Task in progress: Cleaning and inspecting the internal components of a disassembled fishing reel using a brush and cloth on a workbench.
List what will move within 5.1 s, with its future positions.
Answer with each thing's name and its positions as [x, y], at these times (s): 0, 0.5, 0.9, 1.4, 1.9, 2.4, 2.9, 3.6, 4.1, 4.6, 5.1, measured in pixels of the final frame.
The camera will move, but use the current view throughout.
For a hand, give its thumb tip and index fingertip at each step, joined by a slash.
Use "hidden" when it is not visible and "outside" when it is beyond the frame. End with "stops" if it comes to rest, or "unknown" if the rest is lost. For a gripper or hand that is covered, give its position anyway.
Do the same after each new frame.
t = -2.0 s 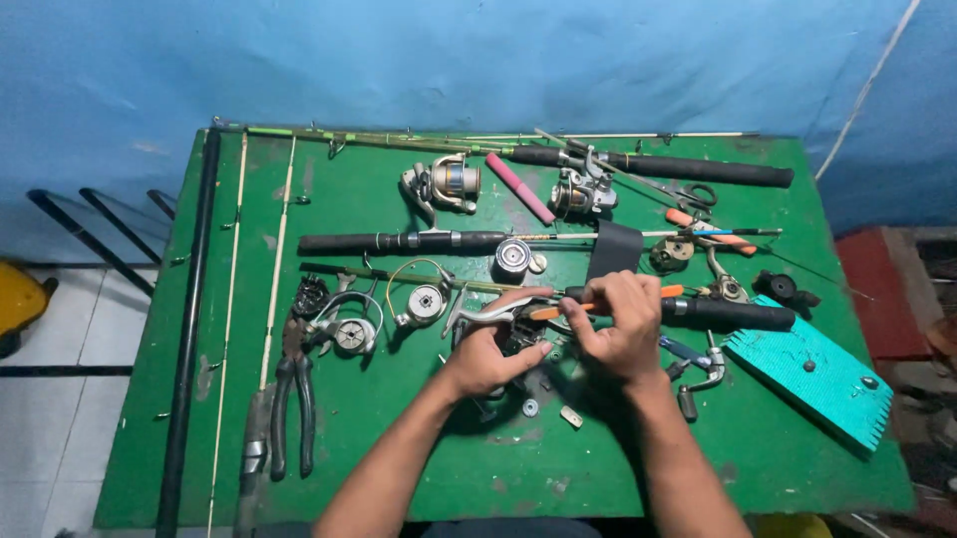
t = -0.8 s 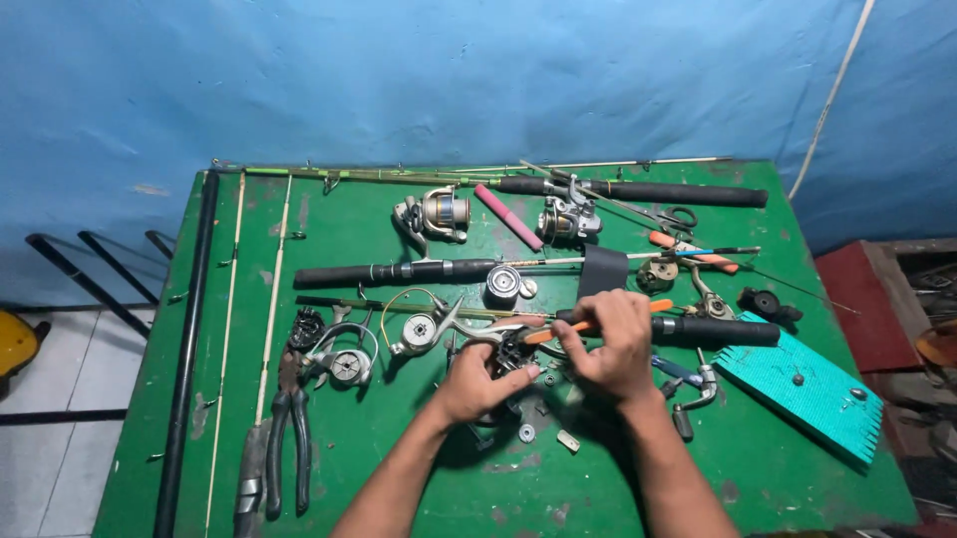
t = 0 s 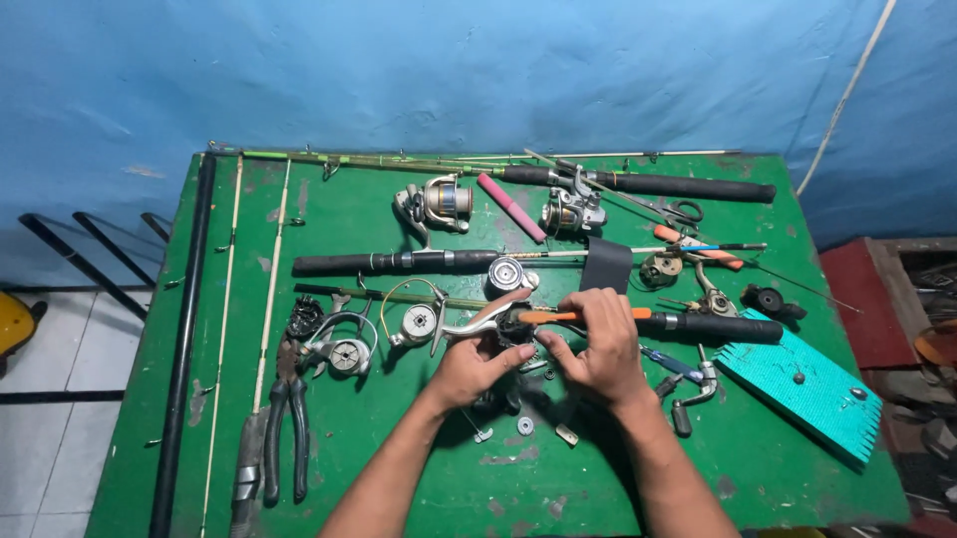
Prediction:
orange toothbrush: [580, 315] [592, 317] [590, 317] [578, 325] [585, 319] [593, 321] [593, 320] [592, 317] [601, 311] [601, 315] [586, 321]
left hand: [534, 349]/[529, 288] [538, 355]/[534, 297] [537, 361]/[541, 310] [534, 369]/[541, 314] [528, 363]/[535, 306] [532, 361]/[535, 306] [536, 360]/[528, 296] [529, 355]/[517, 297] stops
right hand: [540, 334]/[560, 309] [551, 319]/[573, 315] [547, 328]/[569, 324] [532, 339]/[553, 332] [537, 330]/[559, 325] [537, 325]/[560, 324] [548, 322]/[566, 323] [541, 320]/[563, 317] [550, 311]/[573, 312] [553, 313]/[574, 312] [536, 318]/[557, 318]

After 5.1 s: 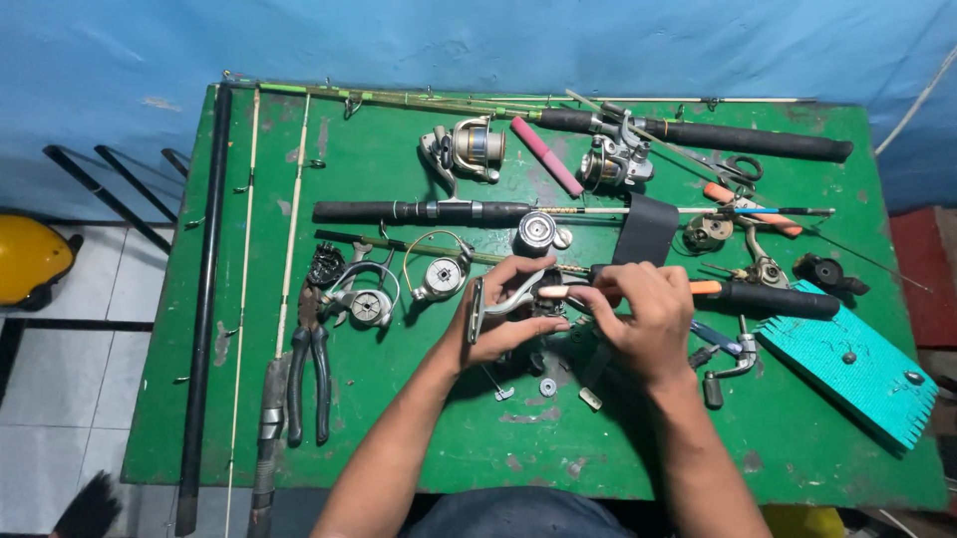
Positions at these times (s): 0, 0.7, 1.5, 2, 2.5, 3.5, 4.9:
silver fishing reel body: [532, 293] [537, 290] [518, 290] [535, 294] [549, 297] [552, 297] [557, 297]
orange toothbrush: [628, 290] [671, 254] [617, 288] [633, 276] [651, 272] [644, 291] [666, 284]
left hand: [562, 323]/[552, 257] [563, 321]/[559, 256] [560, 315]/[552, 253] [575, 319]/[542, 258] [572, 320]/[570, 271] stops
right hand: [572, 284]/[595, 285] [648, 260]/[657, 253] [583, 317]/[599, 273] [605, 275]/[602, 256] [629, 262]/[618, 247] [586, 286]/[616, 292] [607, 275]/[634, 283]

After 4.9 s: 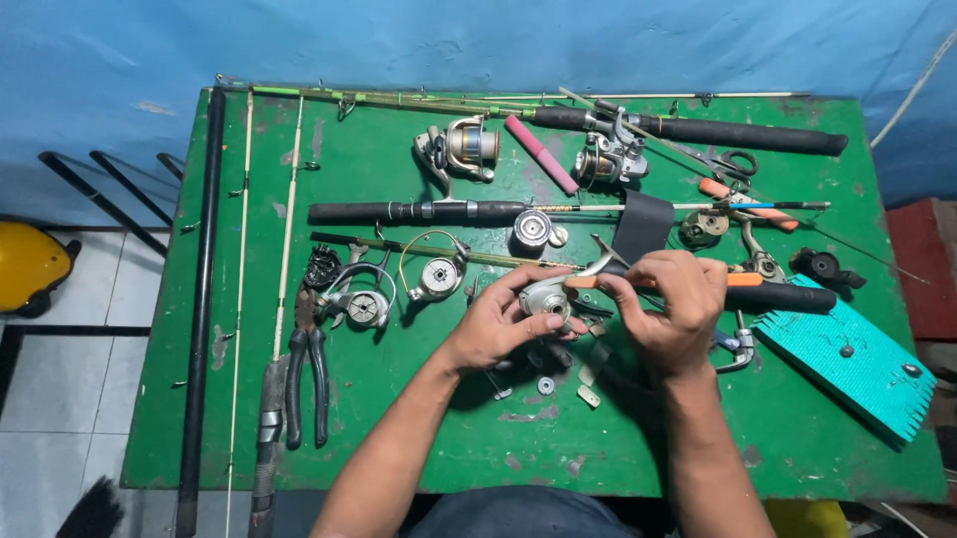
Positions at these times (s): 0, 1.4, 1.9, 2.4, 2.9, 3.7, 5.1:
silver fishing reel body: [552, 296] [513, 267] [498, 264] [501, 257] [522, 266] [508, 255] [525, 266]
orange toothbrush: [659, 281] [613, 262] [563, 294] [571, 292] [574, 293] [568, 295] [596, 275]
left hand: [562, 322]/[571, 271] [530, 284]/[527, 237] [485, 265]/[500, 228] [487, 262]/[499, 210] [524, 275]/[541, 241] [490, 258]/[510, 217] [510, 279]/[534, 233]
right hand: [600, 273]/[627, 281] [613, 265]/[614, 249] [558, 306]/[555, 269] [563, 297]/[555, 262] [566, 293]/[553, 267] [562, 297]/[545, 272] [585, 274]/[582, 241]

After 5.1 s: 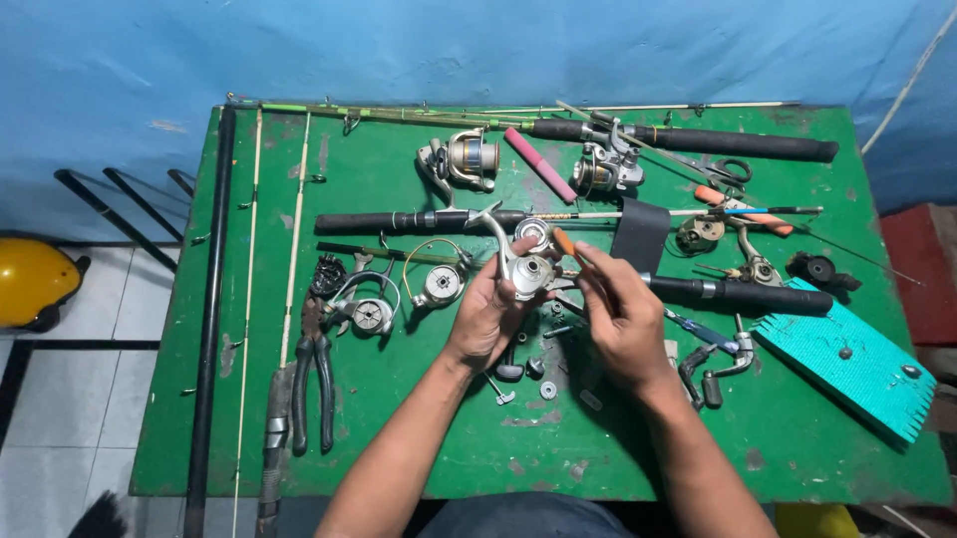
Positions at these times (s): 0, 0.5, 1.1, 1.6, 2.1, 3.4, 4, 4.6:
silver fishing reel body: [523, 271] [509, 268] [530, 277] [517, 274] [521, 281] [527, 290] [532, 298] [536, 300]
orange toothbrush: [592, 276] [584, 294] [602, 273] [617, 274] [607, 301] [629, 284] [591, 299] [621, 306]
left hand: [509, 283]/[532, 238] [522, 290]/[518, 244] [541, 300]/[539, 249] [525, 296]/[533, 244] [545, 310]/[542, 250] [544, 328]/[535, 260] [543, 340]/[542, 270] [569, 338]/[559, 273]
right hand: [581, 276]/[578, 244] [576, 296]/[560, 284] [597, 282]/[584, 255] [611, 271]/[600, 253] [570, 291]/[561, 294] [610, 279]/[593, 277] [562, 302]/[559, 316] [582, 286]/[611, 325]

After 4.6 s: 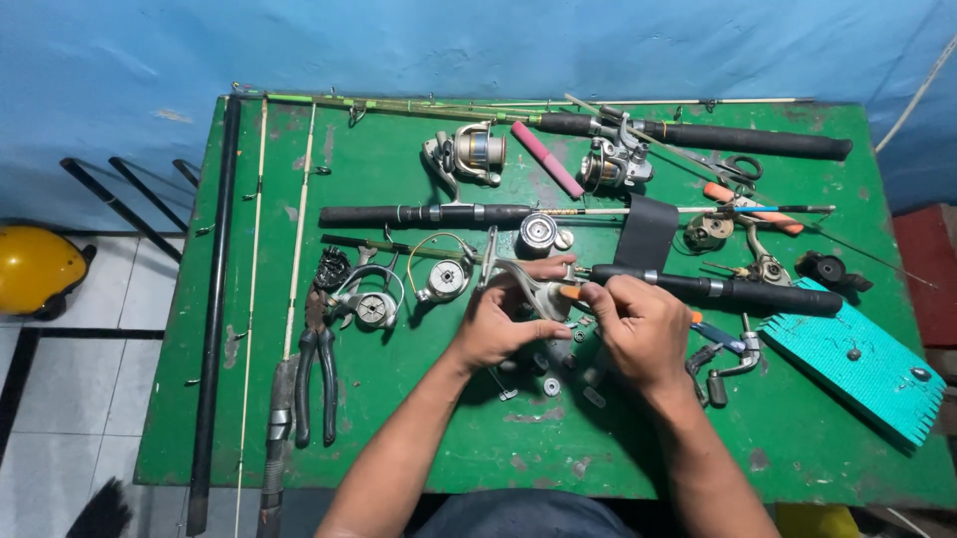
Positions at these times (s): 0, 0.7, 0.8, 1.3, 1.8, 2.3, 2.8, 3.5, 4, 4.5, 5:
silver fishing reel body: [541, 296] [542, 296] [544, 297] [542, 297] [542, 273] [536, 277] [539, 280] [543, 279] [549, 292] [547, 293] [553, 299]
orange toothbrush: [628, 303] [634, 305] [634, 307] [633, 307] [663, 289] [647, 293] [644, 295] [661, 286] [635, 292] [668, 285] [665, 293]
left hand: [574, 335]/[565, 270] [575, 340]/[567, 270] [573, 339]/[568, 271] [570, 340]/[564, 271] [564, 300]/[565, 270] [567, 289]/[565, 278] [566, 299]/[569, 277] [563, 304]/[557, 256] [554, 293]/[576, 277] [539, 284]/[562, 277] [550, 291]/[563, 286]
right hand: [589, 283]/[617, 322] [590, 284]/[627, 325] [588, 289]/[625, 328] [587, 290]/[620, 326] [626, 266]/[641, 290] [588, 278]/[618, 291] [582, 276]/[612, 293] [638, 261]/[645, 295] [588, 281]/[611, 300] [632, 264]/[645, 295] [612, 277]/[640, 302]

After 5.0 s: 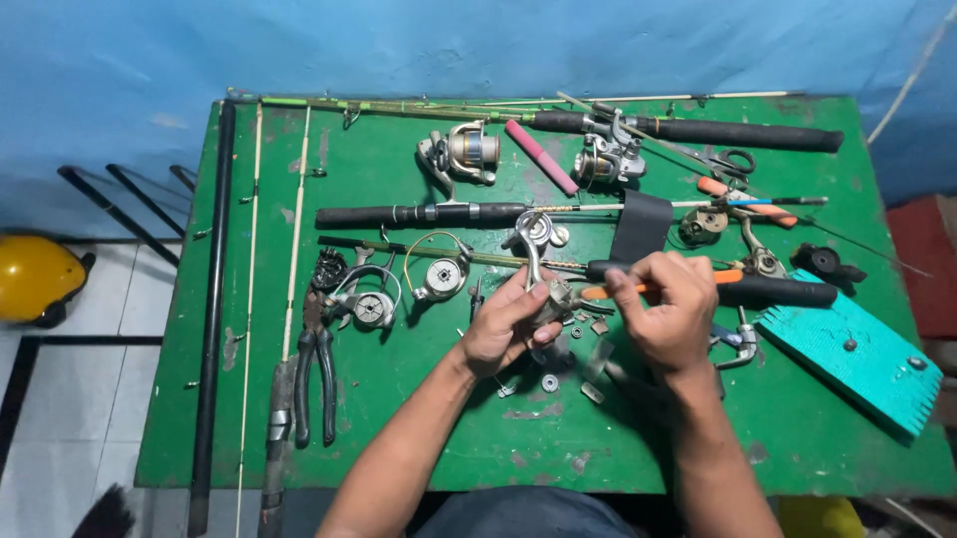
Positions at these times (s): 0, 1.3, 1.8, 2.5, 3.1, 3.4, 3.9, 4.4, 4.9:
silver fishing reel body: [547, 294] [527, 275] [528, 276] [539, 286] [541, 288] [539, 285] [543, 270] [559, 294] [559, 297]
orange toothbrush: [658, 285] [602, 315] [600, 329] [649, 293] [655, 293] [651, 291] [656, 259] [641, 282] [642, 280]
left hand: [544, 287]/[558, 281] [516, 284]/[533, 265] [519, 286]/[527, 266] [539, 296]/[542, 269] [548, 290]/[550, 274] [545, 290]/[548, 271] [543, 296]/[549, 246] [555, 321]/[573, 284] [553, 320]/[572, 283]
right hand: [604, 270]/[634, 295] [542, 307]/[559, 278] [538, 309]/[553, 294] [602, 277]/[630, 305] [585, 281]/[621, 305] [586, 281]/[621, 304] [638, 246]/[621, 239] [614, 263]/[627, 303] [615, 269]/[627, 304]

